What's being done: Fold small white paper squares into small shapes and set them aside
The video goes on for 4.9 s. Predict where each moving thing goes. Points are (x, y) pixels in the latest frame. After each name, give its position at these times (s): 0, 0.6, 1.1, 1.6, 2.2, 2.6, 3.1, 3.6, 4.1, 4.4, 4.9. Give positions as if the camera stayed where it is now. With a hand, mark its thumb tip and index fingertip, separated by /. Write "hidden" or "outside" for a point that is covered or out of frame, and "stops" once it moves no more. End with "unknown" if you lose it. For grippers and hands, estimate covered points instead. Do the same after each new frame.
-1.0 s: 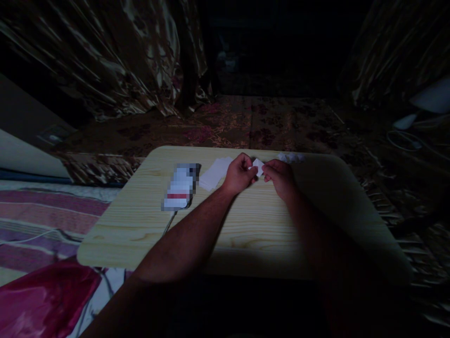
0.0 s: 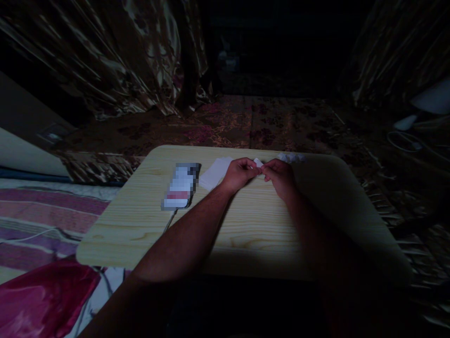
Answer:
left hand: (263, 171)/(257, 169) (261, 168)/(256, 169) (260, 168)/(256, 168) (261, 168)/(254, 166) (263, 169)/(255, 168) (262, 167)/(257, 168) (263, 170)/(256, 171) (262, 171)/(256, 172) (259, 166)/(251, 169) (260, 166)/(253, 168) (256, 161)/(251, 164)
right hand: (262, 167)/(263, 169) (261, 168)/(262, 170) (261, 168)/(261, 170) (261, 168)/(262, 170) (261, 167)/(262, 170) (263, 166)/(264, 169) (262, 167)/(263, 170) (262, 168)/(263, 172) (257, 171)/(260, 174) (258, 170)/(261, 173) (254, 174)/(258, 172)

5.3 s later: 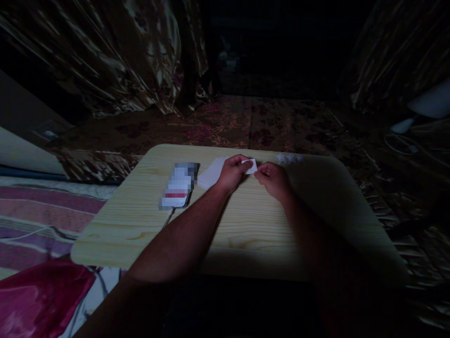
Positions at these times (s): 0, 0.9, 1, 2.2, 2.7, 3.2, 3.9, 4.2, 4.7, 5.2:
small folded white paper: (251, 166) (251, 170) (251, 170) (256, 174) stops
left hand: (254, 162)/(249, 164) (256, 168)/(256, 160) (256, 169)/(256, 160) (257, 174)/(260, 165) (258, 176)/(261, 166) (257, 174)/(255, 166) stops

